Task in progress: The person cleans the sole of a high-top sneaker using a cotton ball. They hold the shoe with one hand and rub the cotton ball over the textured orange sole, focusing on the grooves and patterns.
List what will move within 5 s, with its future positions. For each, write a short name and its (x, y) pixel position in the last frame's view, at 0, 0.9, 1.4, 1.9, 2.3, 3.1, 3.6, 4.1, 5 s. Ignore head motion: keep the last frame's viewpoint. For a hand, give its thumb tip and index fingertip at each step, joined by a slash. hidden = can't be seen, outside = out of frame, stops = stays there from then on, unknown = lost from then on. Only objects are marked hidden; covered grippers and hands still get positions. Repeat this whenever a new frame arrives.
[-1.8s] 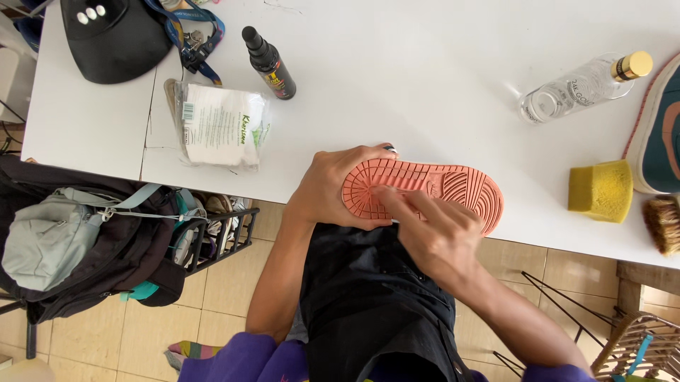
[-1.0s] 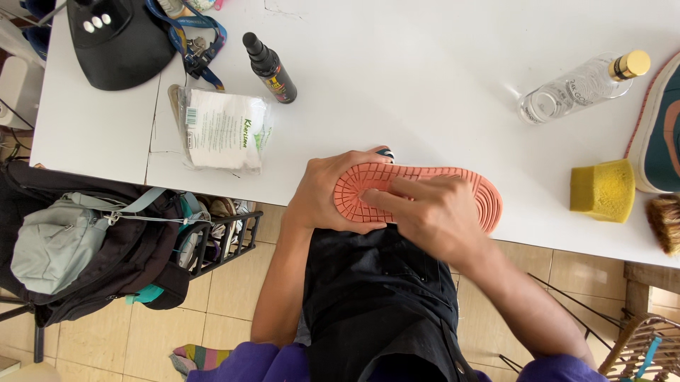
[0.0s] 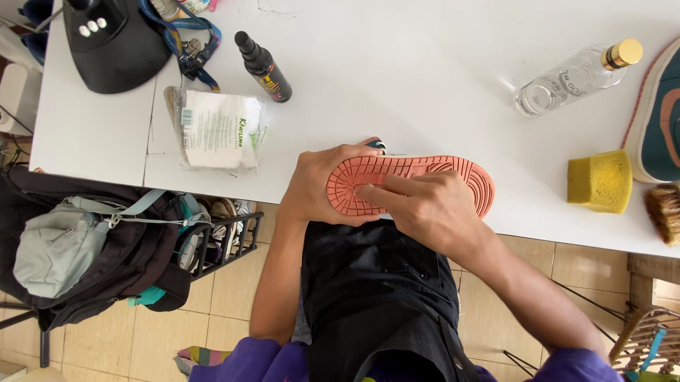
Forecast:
teal high-top sneaker with orange sole: (410, 186) (413, 189) (420, 185) (422, 188) (432, 163) (412, 185) (371, 148) (366, 170) (380, 172)
white cotton ball: (359, 191) hidden hidden (414, 189) (440, 186) (463, 164) (483, 171) (428, 168) (431, 198)
left hand: (381, 220)/(377, 155) (384, 225)/(384, 161) (393, 222)/(387, 155) (397, 225)/(390, 159) (422, 215)/(391, 166) (410, 248)/(428, 166) (407, 195)/(380, 119) (405, 209)/(394, 146) (426, 211)/(424, 167)
right hand: (390, 186)/(365, 196) (430, 185)/(407, 198) (419, 194)/(391, 199) (438, 188)/(421, 190) (442, 183)/(439, 179) (467, 163)/(464, 153) (495, 170)/(490, 165) (442, 163)/(431, 169) (465, 219)/(435, 206)

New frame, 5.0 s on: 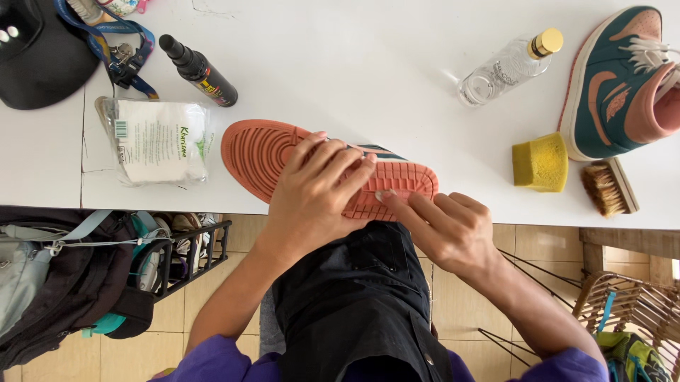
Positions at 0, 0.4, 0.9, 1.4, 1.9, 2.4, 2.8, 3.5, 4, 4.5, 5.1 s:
teal high-top sneaker with orange sole: (329, 173) (338, 177) (341, 174) (344, 179) (347, 182) (365, 193) (365, 190) (368, 191) (369, 194) (370, 186) (345, 192)
white cotton ball: (382, 195) (389, 198) (383, 194) (412, 197) (392, 202) (412, 212) (410, 213) (447, 213) (437, 216) (426, 211) (429, 208)
left hand: (380, 208)/(371, 165) (378, 204)/(374, 169) (374, 208)/(372, 173) (372, 212)/(382, 169) (376, 217)/(405, 167) (392, 220)/(425, 179) (392, 225)/(424, 175) (406, 235)/(442, 176) (411, 239)/(443, 179) (399, 219)/(436, 176) (384, 229)/(419, 176)
right hand: (416, 213)/(387, 202) (427, 201)/(402, 202) (420, 203)/(402, 203) (435, 199)/(429, 204) (434, 219)/(411, 209) (458, 220)/(434, 217) (432, 210)/(422, 212) (468, 214)/(466, 210) (455, 217)/(449, 213) (441, 209)/(438, 213) (448, 205)/(450, 215)

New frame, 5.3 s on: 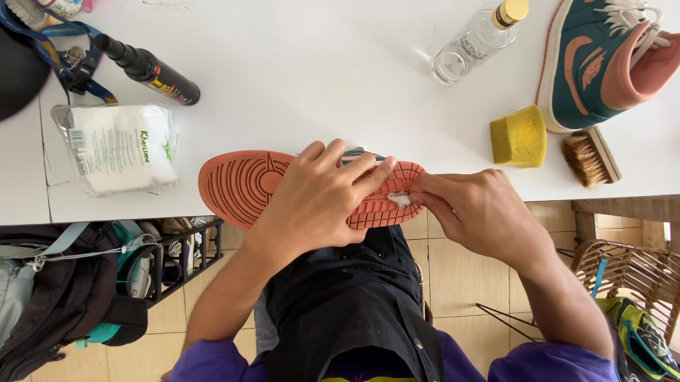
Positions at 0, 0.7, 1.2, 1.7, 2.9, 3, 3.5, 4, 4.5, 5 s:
teal high-top sneaker with orange sole: (314, 190) (320, 194) (322, 195) (325, 199) (330, 196) (330, 195) (327, 179) (328, 177) (330, 174) (334, 175)
white cotton ball: (399, 198) (365, 220) (397, 210) hidden hidden (377, 216) (425, 157) (401, 174) (404, 172) (402, 152)
left hand: (360, 228)/(390, 168) (363, 226)/(389, 179) (365, 228)/(394, 174) (373, 230)/(396, 188) (371, 227)/(396, 182) (374, 220)/(398, 179) (408, 237)/(408, 126) (409, 183)/(397, 169) (404, 175)/(401, 164) (404, 176)/(394, 158)
right hand: (421, 193)/(427, 204) (378, 216)/(383, 226) (415, 206)/(414, 214) (410, 224)/(405, 236) (408, 222)/(402, 232) (395, 214)/(396, 220) (434, 157)/(424, 175) (419, 162)/(408, 185) (412, 168)/(408, 168) (404, 160)/(408, 151)

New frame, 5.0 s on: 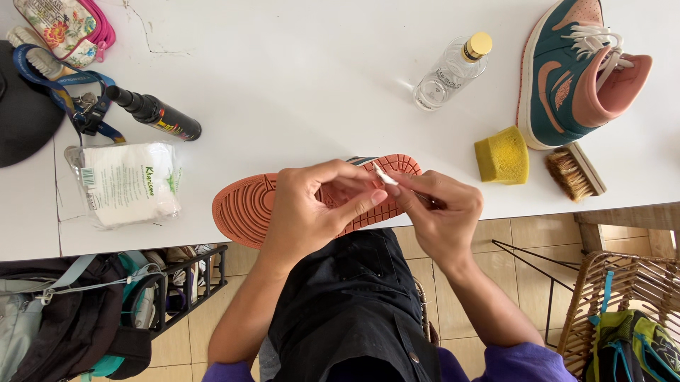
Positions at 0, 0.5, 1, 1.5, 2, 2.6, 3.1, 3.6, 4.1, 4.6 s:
teal high-top sneaker with orange sole: (321, 201) (319, 198) (317, 195) (323, 198) (321, 199) (330, 196) (337, 203) (336, 209) stops
white cotton ball: (385, 176) (376, 174) (379, 175) (390, 165) (403, 211) (414, 222) (417, 225) (420, 227) (421, 228) (406, 218)
left hand: (386, 199)/(376, 183) (374, 185)/(376, 168) (380, 184)/(375, 173) (387, 240)/(355, 154) (358, 234)/(386, 182) (367, 238)/(401, 190) (385, 232)/(411, 189) (382, 234)/(409, 190) (384, 242)/(410, 191) (384, 230)/(407, 187)
right hand: (389, 182)/(391, 174) (391, 184)/(384, 180) (381, 187)/(379, 180) (396, 166)/(397, 161) (436, 202)/(411, 214) (454, 220)/(418, 219) (443, 244)/(422, 234) (443, 229)/(429, 230) (453, 243)/(428, 233) (441, 231)/(417, 224)

